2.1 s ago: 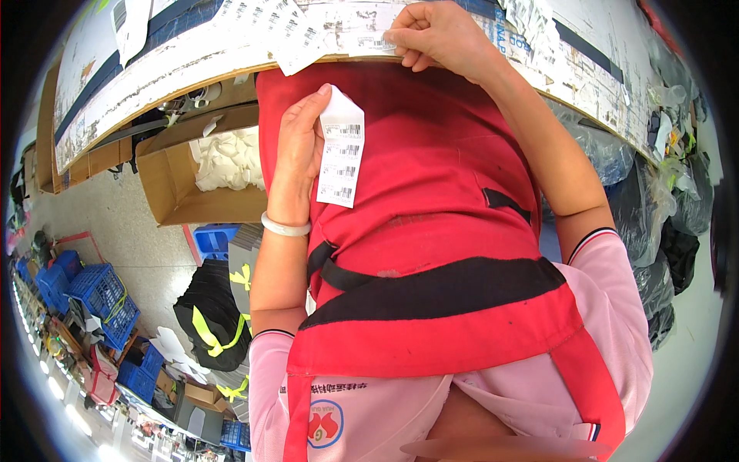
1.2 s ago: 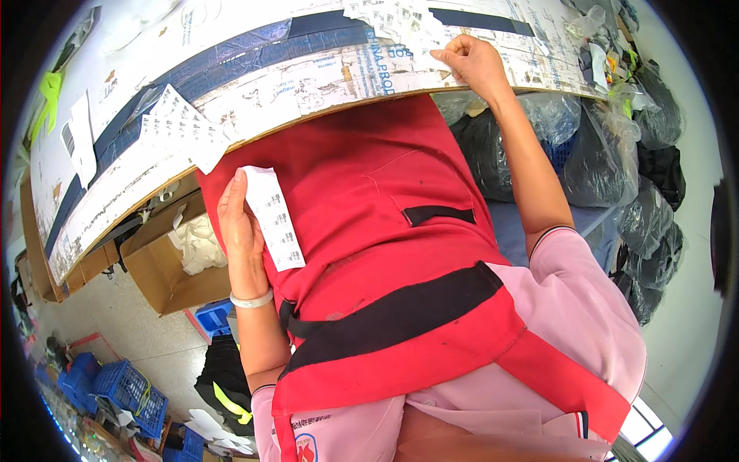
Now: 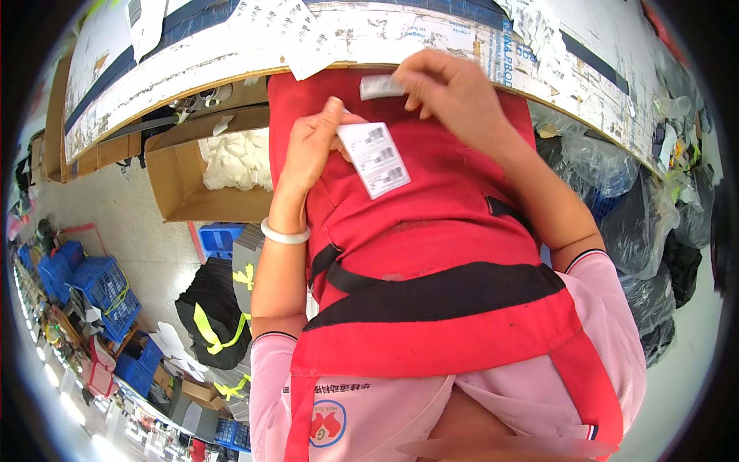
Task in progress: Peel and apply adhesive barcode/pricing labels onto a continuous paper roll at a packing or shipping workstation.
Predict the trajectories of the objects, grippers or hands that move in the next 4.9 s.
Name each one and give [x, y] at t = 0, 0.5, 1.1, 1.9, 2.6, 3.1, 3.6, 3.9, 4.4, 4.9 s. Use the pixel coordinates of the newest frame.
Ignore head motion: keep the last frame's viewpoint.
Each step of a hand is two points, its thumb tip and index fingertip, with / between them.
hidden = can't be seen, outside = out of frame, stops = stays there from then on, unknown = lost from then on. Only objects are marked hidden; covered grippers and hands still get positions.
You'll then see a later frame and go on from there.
white barcode label backing strip: [372, 156] [352, 164] [351, 162] [364, 149] [376, 139] [377, 146] [365, 146] stops
small barcode sticker: [381, 87] [380, 51] [378, 51] [437, 53] hidden hidden hidden hidden hidden hidden
small barcode sticker: [367, 137] [350, 155] [350, 153] [362, 138] [375, 132] [359, 129] [392, 54] [381, 50] stops
small barcode sticker: [376, 158] [354, 175] [353, 174] [370, 158] [387, 154] [382, 150] [371, 159] stops
small barcode sticker: [386, 179] [356, 197] [355, 197] [378, 178] [400, 173] [393, 171] [378, 179] stops
left hand: [337, 99]/[364, 126] [336, 99]/[359, 120] [337, 98]/[359, 118] [330, 100]/[355, 102] [362, 119]/[368, 109] [372, 133]/[376, 127] [344, 101]/[367, 119] [351, 106]/[367, 121] unknown
right hand: [405, 80]/[400, 82] [394, 40]/[398, 48] [399, 40]/[403, 48] [460, 47]/[454, 54] [407, 140]/[409, 142] [388, 122]/[384, 118] [412, 45]/[411, 49] [398, 39]/[398, 44] [405, 44]/[403, 48] [403, 42]/[402, 50]

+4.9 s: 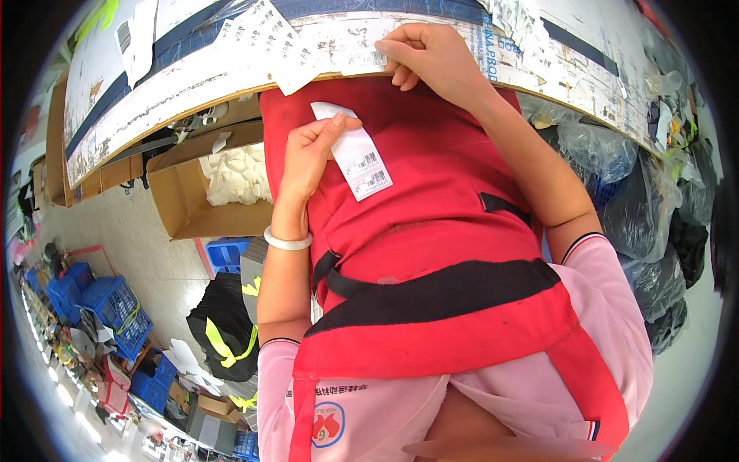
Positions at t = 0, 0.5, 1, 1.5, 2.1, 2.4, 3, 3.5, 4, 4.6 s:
white barcode label backing strip: [354, 151] [348, 152] [349, 132] [350, 127] [350, 143] [350, 142] [350, 142] [350, 141] [348, 133] [340, 118]
small barcode sticker: [365, 60] [530, 65] hidden hidden hidden hidden hidden hidden hidden hidden
small barcode sticker: [361, 163] [356, 157] [361, 141] [353, 132] [362, 59] [362, 59] [360, 60] [434, 47] [532, 49] hidden
small barcode sticker: [369, 182] [366, 176] [374, 159] [374, 148] [367, 174] [368, 173] [367, 173] [366, 171] [369, 156] [351, 132]
left hand: [341, 119]/[356, 126] [342, 142]/[344, 119] [348, 129]/[355, 116] [356, 139]/[363, 136] [339, 121]/[358, 132] [342, 123]/[359, 131] [344, 126]/[358, 130] [338, 124]/[353, 126] [354, 142]/[354, 124] [359, 139]/[362, 133]
right hand: [383, 48]/[383, 56] [541, 66]/[548, 66] [384, 151]/[387, 154] [376, 117]/[376, 116] [378, 50]/[381, 56] [379, 49]/[382, 55] [374, 52]/[379, 56] [463, 41]/[456, 47] [521, 59]/[536, 51] [372, 124]/[372, 125]

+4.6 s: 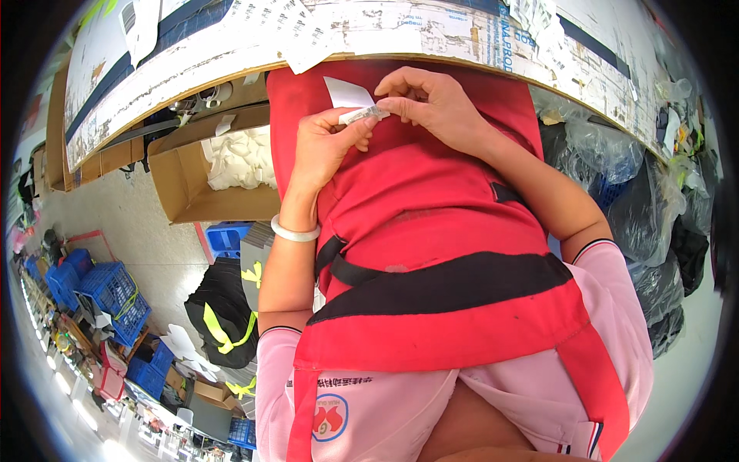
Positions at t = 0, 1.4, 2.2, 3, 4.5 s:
white barcode label backing strip: [352, 100] [355, 116] [357, 114] [230, 149] hidden
small barcode sticker: [363, 114] [378, 42] [404, 38] [574, 52] hidden
left hand: [371, 122]/[373, 117] [342, 99]/[365, 110] [344, 99]/[366, 109] [232, 154]/[235, 142] [276, 56]/[284, 75]
right hand: [386, 107]/[385, 109] [398, 30]/[400, 38] [427, 28]/[423, 35] [567, 60]/[572, 50] [427, 77]/[424, 71]

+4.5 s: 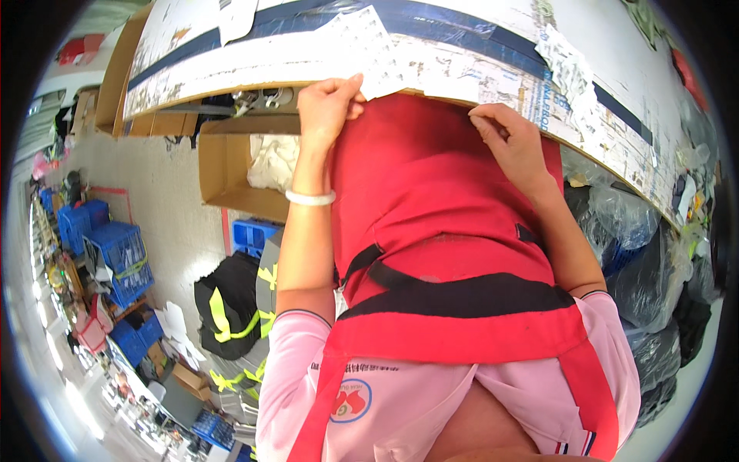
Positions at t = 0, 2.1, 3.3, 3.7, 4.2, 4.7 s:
white barcode label backing strip: hidden [448, 19] [416, 168] [419, 174] stops
small barcode sticker: hidden hidden [416, 134] [424, 146] [434, 130] [434, 126]
left hand: [359, 77]/[361, 95] [437, 51]/[426, 53] [428, 138]/[429, 134] [435, 151]/[434, 139] stops
right hand: [478, 125]/[476, 119] [383, 245]/[364, 243] [452, 133]/[443, 135] [441, 159]/[433, 163] [458, 131]/[455, 132] [452, 115]/[452, 124]

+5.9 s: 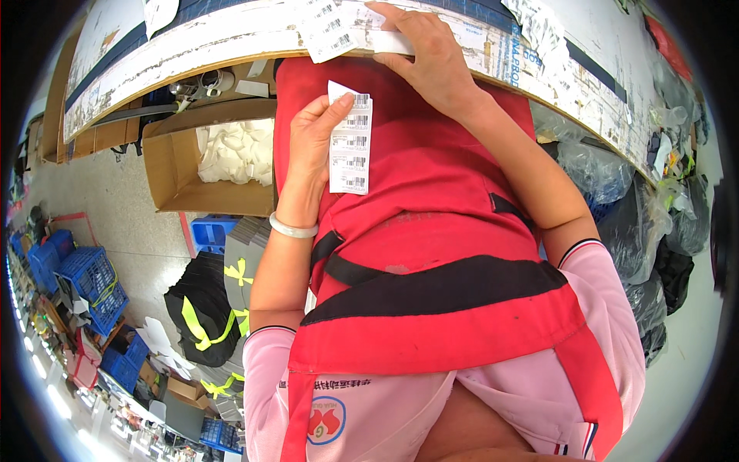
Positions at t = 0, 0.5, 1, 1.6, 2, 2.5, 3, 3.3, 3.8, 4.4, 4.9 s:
small barcode sticker: hidden hidden [400, 42] [395, 42] [393, 42] [434, 39] [545, 75] [565, 65] hidden hidden hidden
small barcode sticker: [354, 102] [354, 102] [356, 103] [357, 102] [358, 102] [358, 102] [352, 106] [363, 103] [369, 105] [403, 41] [396, 41]
small white paper slip with writing: [391, 43] [434, 30] hidden hidden hidden hidden hidden hidden hidden hidden hidden
left hand: [348, 99]/[354, 101] [345, 98]/[351, 100] [348, 99]/[352, 102] [347, 100]/[350, 101] [348, 99]/[352, 102] [347, 102]/[351, 99] [343, 101]/[346, 100] [352, 101]/[355, 100] [353, 95]/[360, 104] [338, 83]/[350, 89] [336, 83]/[350, 90]
right hand: [389, 54]/[380, 2] [413, 25]/outside [414, 34]/[416, 42] [414, 33]/[416, 45] [414, 35]/[416, 46] [450, 35]/[448, 44] [552, 73]/[558, 85] [550, 67]/[568, 71] [390, 107]/[390, 102] [420, 39]/[416, 45] [417, 35]/[416, 43]

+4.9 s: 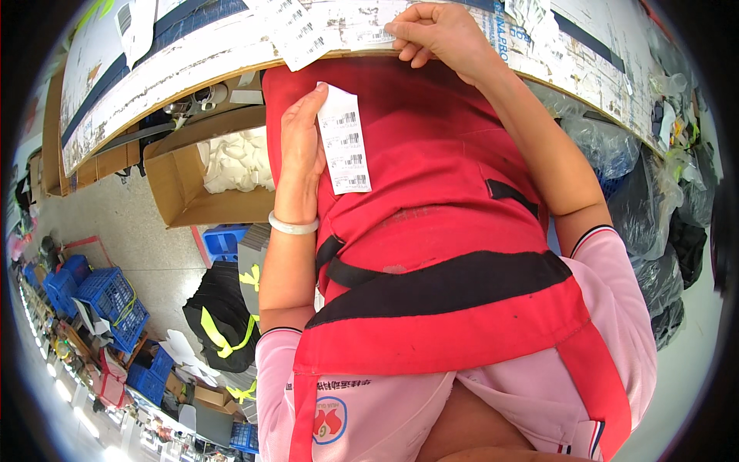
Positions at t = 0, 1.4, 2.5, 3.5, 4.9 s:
white barcode label backing strip: [343, 140] [336, 143] [365, 146] [365, 144] [351, 141]
small barcode sticker: [374, 36] [545, 42] hidden hidden hidden
small barcode sticker: [339, 119] [334, 121] [344, 122] [375, 37] [541, 61]
left hand: [321, 87]/[335, 91] [315, 91]/[334, 92] [363, 130]/[364, 115] [333, 92]/[359, 104] [335, 121]/[344, 105]
right hand: [395, 28]/[395, 35] [556, 40]/[553, 42] [375, 115]/[373, 118] [396, 25]/[399, 34] [551, 59]/[556, 65]

